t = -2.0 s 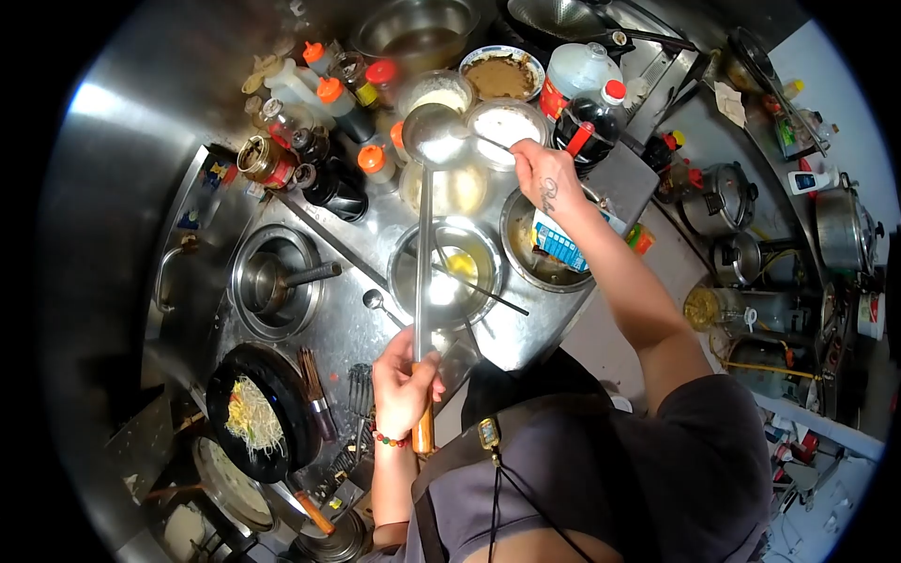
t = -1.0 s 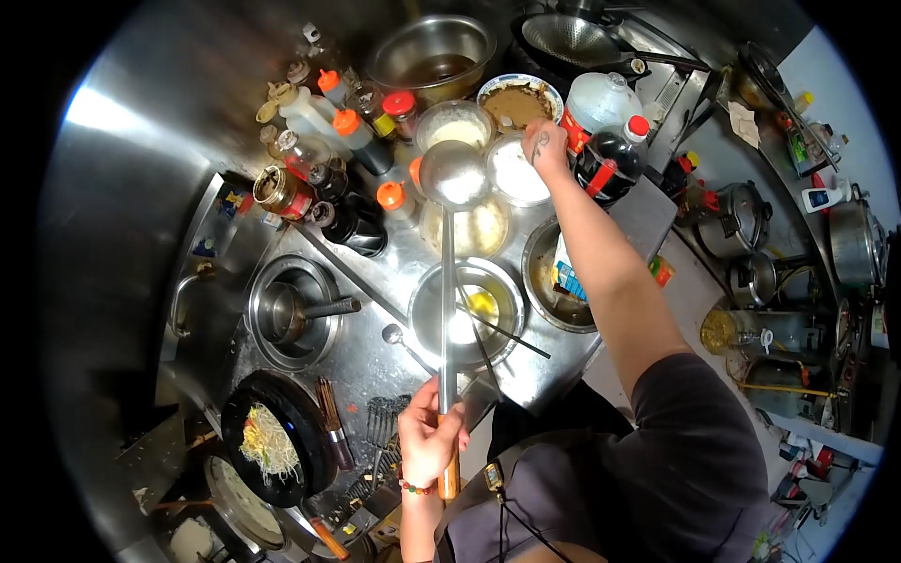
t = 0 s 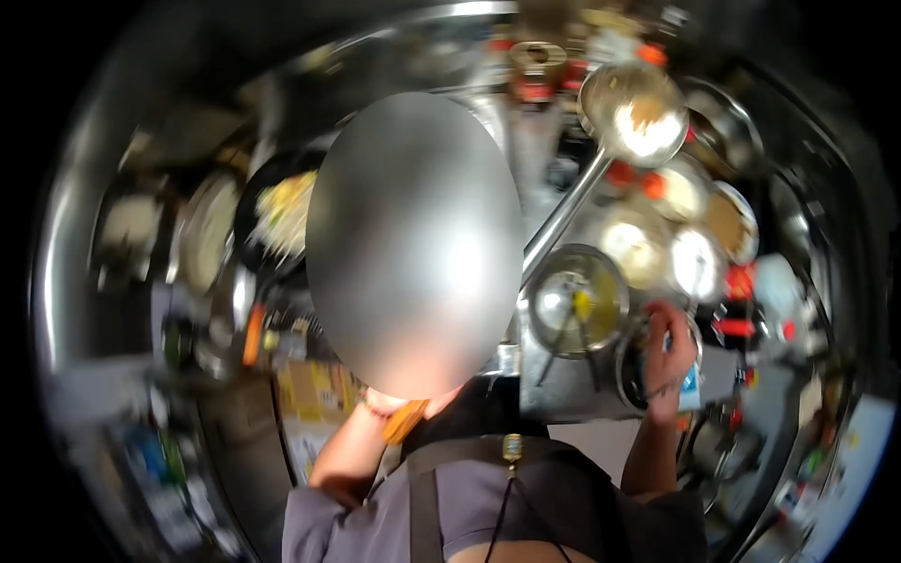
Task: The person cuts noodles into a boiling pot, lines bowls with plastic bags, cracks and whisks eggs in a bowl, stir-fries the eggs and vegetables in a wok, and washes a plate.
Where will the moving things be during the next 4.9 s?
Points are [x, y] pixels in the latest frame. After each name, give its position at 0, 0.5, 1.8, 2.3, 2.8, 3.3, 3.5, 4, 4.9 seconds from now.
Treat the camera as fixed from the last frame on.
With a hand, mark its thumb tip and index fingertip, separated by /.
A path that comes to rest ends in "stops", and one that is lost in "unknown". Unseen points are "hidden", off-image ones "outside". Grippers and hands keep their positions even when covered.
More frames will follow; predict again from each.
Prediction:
long steel ladle with wooden handle: [542, 242] [305, 277] [285, 271] [285, 271] [294, 266] [274, 317] [273, 272] [295, 279] [258, 309]
black wok with orange handle: [284, 214] [284, 214] [292, 221] [284, 219] [280, 220] [271, 240] [283, 230] [287, 218] [270, 233]
curved steel faucet spout: [365, 37] [365, 37] [365, 37] [414, 51] [382, 75] stops
left hand: [451, 376]/[479, 346] [247, 328]/[230, 309] [256, 329]/[263, 325] [247, 356]/[258, 348] [250, 353]/[257, 345] [237, 363]/[241, 361] [242, 341]/[246, 343] [247, 329]/[256, 328] [237, 356]/[242, 354]
right hand: [655, 315]/[653, 304] [348, 341]/[349, 322] [314, 261]/[317, 232] [377, 48]/[392, 34] [336, 298]/[333, 273] [322, 367]/[334, 337] [314, 296]/[328, 280] [342, 296]/[322, 294] [307, 342]/[315, 332]

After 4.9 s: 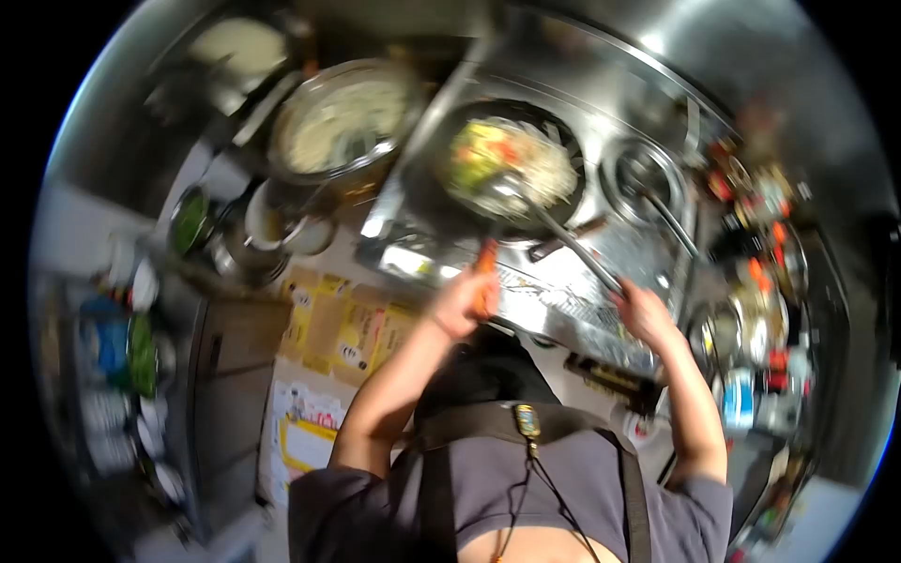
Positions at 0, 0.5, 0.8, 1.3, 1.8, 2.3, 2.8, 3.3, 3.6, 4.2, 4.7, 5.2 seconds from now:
long steel ladle with wooden handle: [567, 239] [610, 190] [579, 194] [587, 215] stops
steel basin full of leafy greens: [144, 355] [144, 355] [144, 355] [144, 355] [144, 355] [144, 355] [168, 374] [209, 375] [185, 262] [209, 227] [215, 236] hidden
steel mesh colander of greens: [190, 221] [190, 221] [190, 221] [190, 221] [190, 221] [190, 221] [190, 221] [184, 213] [167, 185] [158, 184] [176, 213] [177, 212]
left hand: [495, 276]/[495, 276] [501, 299]/[506, 292] [484, 254]/[488, 260] [202, 338]/[202, 336] [157, 323]/[157, 321] [128, 349]/[132, 353] [170, 375]/[173, 372] [210, 377]/[213, 383] [160, 289]/[163, 289] [197, 230]/[200, 230] [190, 243]/[193, 239] [167, 275]/[171, 271]
right hand: [617, 298]/[620, 291] [663, 242]/[663, 226] [623, 238]/[620, 221] [353, 209]/[349, 200] [263, 203]/[263, 198] [190, 198]/[188, 195] [191, 231]/[198, 231] [192, 208]/[195, 210] [176, 170]/[178, 171] [169, 169]/[169, 167] [187, 206]/[189, 205] [211, 195]/[218, 198]

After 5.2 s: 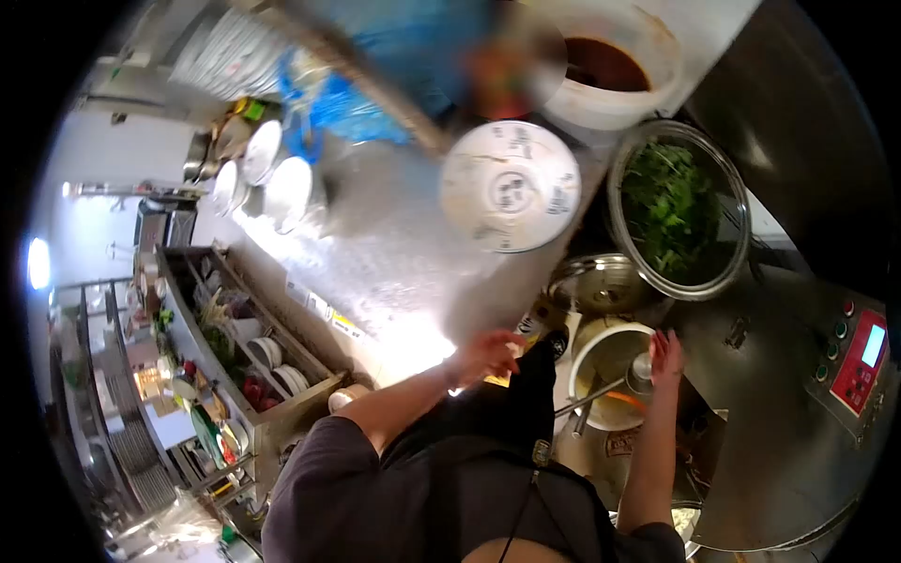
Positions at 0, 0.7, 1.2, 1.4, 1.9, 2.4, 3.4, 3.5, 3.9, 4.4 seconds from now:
white plate with blue pattern: [510, 186] [510, 186] [441, 364] [437, 483] outside outside outside outside outside outside
left hand: [509, 356]/[522, 345] [297, 223]/[308, 216] [362, 330]/[405, 339] [395, 452]/[424, 441] outside outside outside outside outside outside
right hand: [673, 333]/[667, 329] [507, 278]/[523, 273] [438, 437]/[441, 423] [410, 538]/[421, 527] outside outside outside outside outside outside

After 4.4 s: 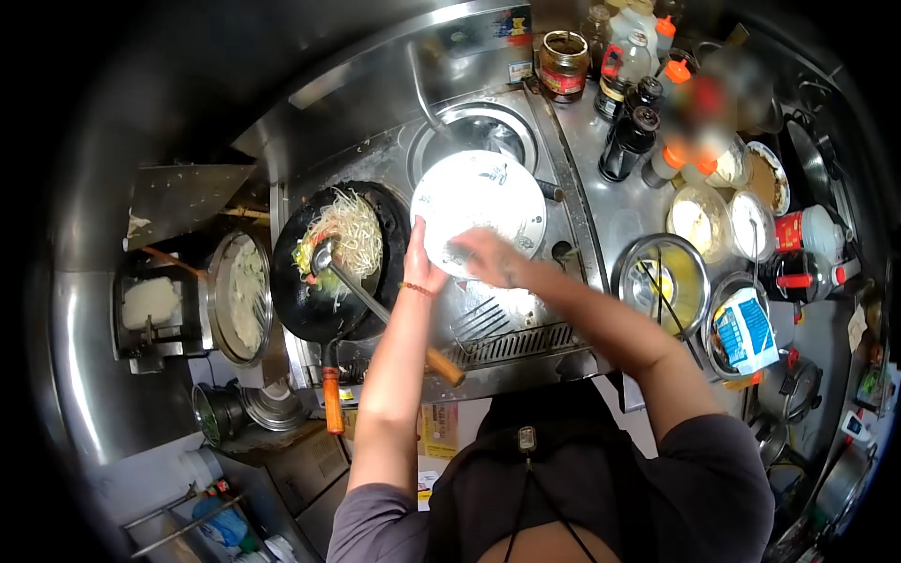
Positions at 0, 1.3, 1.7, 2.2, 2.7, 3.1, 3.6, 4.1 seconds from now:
white plate with blue pattern: [477, 214] [469, 248] [462, 212] [459, 182] [491, 167] [482, 169] [474, 229] [462, 258]
steel wool scrubber: [462, 255] [491, 287] [453, 249] [467, 220] [435, 171] [495, 182] [442, 266] [481, 293]
left hand: [418, 215]/[447, 208] [428, 243]/[450, 236] [428, 227]/[439, 219] [425, 198]/[432, 184] [434, 180]/[456, 166] [431, 186]/[451, 172] [423, 243]/[439, 233] [421, 271]/[434, 259]
right hand: [469, 270]/[453, 252] [502, 303]/[483, 290] [465, 265]/[450, 248] [477, 229]/[465, 217] [447, 182]/[433, 178] [495, 195]/[493, 186] [457, 285]/[445, 265] [497, 311]/[484, 308]

